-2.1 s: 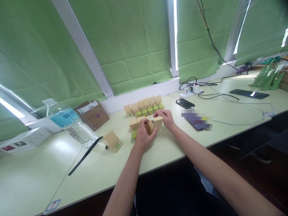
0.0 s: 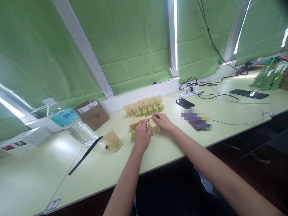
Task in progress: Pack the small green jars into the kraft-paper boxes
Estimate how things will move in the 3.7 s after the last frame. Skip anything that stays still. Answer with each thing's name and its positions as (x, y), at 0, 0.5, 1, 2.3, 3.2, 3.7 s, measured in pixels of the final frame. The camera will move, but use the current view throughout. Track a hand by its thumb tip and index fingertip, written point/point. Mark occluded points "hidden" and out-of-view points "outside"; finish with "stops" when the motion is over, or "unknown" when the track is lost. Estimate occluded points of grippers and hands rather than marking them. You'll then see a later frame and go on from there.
kraft-paper box with green label: (154, 127) (154, 127) (154, 127) (157, 121) (149, 117) (149, 117)
left hand: (149, 125)/(151, 120) (149, 125)/(151, 121) (149, 125)/(151, 121) (147, 125)/(151, 124) (142, 124)/(145, 123) (144, 125)/(148, 125)
right hand: (153, 117)/(153, 120) (153, 118)/(154, 123) (153, 118)/(154, 124) (158, 115)/(157, 112) (148, 137)/(146, 130) (148, 136)/(147, 129)

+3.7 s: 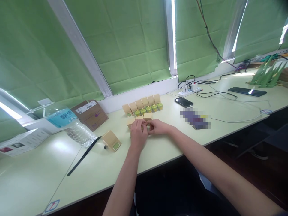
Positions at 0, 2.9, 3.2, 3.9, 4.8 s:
kraft-paper box with green label: (133, 107) (133, 107) (133, 107) (173, 142) (153, 131)
small green jar: (148, 127) hidden (163, 109) (163, 108) (156, 115)
left hand: (143, 125)/(146, 124) (149, 124)/(156, 115) (159, 127)/(162, 123) (165, 133)/(166, 132) (154, 131)/(151, 123)

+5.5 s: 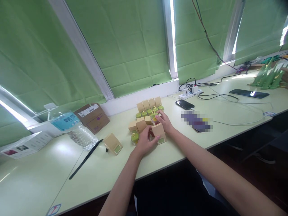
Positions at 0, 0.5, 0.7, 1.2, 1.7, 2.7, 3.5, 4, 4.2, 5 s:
kraft-paper box with green label: (159, 133) (157, 132) (158, 132) (157, 131) (156, 130) (153, 129) (154, 130) (154, 132) stops
small green jar: (157, 117) (157, 117) (159, 115) (158, 117) (154, 116) (149, 120) (150, 119) (157, 119) (158, 117) (148, 124)
left hand: (159, 136)/(156, 129) (158, 135)/(153, 127) (158, 135)/(153, 127) (158, 136)/(152, 127) (158, 135)/(151, 126) (154, 131)/(146, 123) (157, 134)/(144, 118) (158, 136)/(154, 127) (158, 136)/(155, 126) (153, 132)/(143, 125)
right hand: (155, 116)/(156, 116) (158, 112)/(156, 115) (162, 110)/(158, 114) (159, 113)/(157, 115) (154, 116)/(153, 113) (152, 122)/(147, 117) (153, 120)/(149, 115) (156, 113)/(154, 115) (159, 111)/(156, 113) (152, 129)/(147, 119)

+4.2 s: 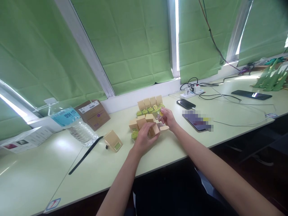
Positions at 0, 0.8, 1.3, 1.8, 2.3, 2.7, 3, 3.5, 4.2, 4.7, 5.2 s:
small green jar: (159, 115) (149, 122) (149, 122) (148, 125) hidden hidden hidden hidden hidden hidden hidden
left hand: (159, 134)/(156, 125) (153, 130)/(143, 123) (153, 130)/(144, 122) (154, 130)/(146, 122) (154, 130)/(149, 122) (154, 129)/(153, 124) (153, 129)/(151, 131) (151, 128)/(151, 123) (150, 128)/(153, 125) stops
right hand: (160, 110)/(157, 112) (153, 127)/(147, 117) (152, 125)/(148, 118) (154, 118)/(150, 119) (154, 123)/(149, 121) (152, 122)/(150, 122) (153, 126)/(150, 125) (155, 121)/(153, 122) (153, 121)/(154, 124) (153, 122)/(154, 128) (153, 123)/(153, 129)

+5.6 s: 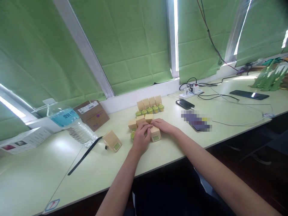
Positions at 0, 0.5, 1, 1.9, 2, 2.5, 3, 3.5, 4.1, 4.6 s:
kraft-paper box with green label: (155, 134) (156, 134) (154, 138) (155, 120) (155, 121) (155, 119) (154, 115) stops
kraft-paper box with green label: (140, 122) (140, 122) (142, 125) (144, 127) (144, 126) (147, 127) (150, 129) stops
left hand: (149, 128)/(153, 127) (149, 129)/(154, 127) (135, 125)/(138, 122) (141, 128)/(141, 119) (141, 128)/(141, 119) (143, 128)/(142, 118) (148, 129)/(145, 117) (151, 131)/(147, 120) (136, 122)/(137, 121) (139, 136)/(138, 130)
right hand: (151, 123)/(153, 128) (152, 123)/(153, 129) (148, 131)/(148, 131) (152, 115)/(153, 114) (153, 119)/(155, 114) (157, 117)/(157, 112) (154, 121)/(151, 122) (154, 120)/(154, 124) (154, 118)/(154, 123) (151, 130)/(148, 123)

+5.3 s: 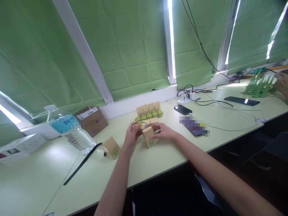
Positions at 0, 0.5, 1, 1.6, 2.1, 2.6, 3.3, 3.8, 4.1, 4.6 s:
left hand: (139, 125)/(138, 123) (142, 127)/(139, 123) (143, 128)/(144, 126) (145, 130)/(147, 131) (148, 129)/(145, 127) (148, 129)/(149, 131) (150, 130)/(150, 129) stops
right hand: (151, 139)/(148, 131) (150, 139)/(148, 131) (150, 139)/(150, 131) (150, 138)/(150, 130) (152, 126)/(152, 131) (157, 120)/(150, 125) (151, 127)/(149, 125) (152, 128)/(150, 128) (152, 129)/(152, 129) (153, 127)/(155, 128)

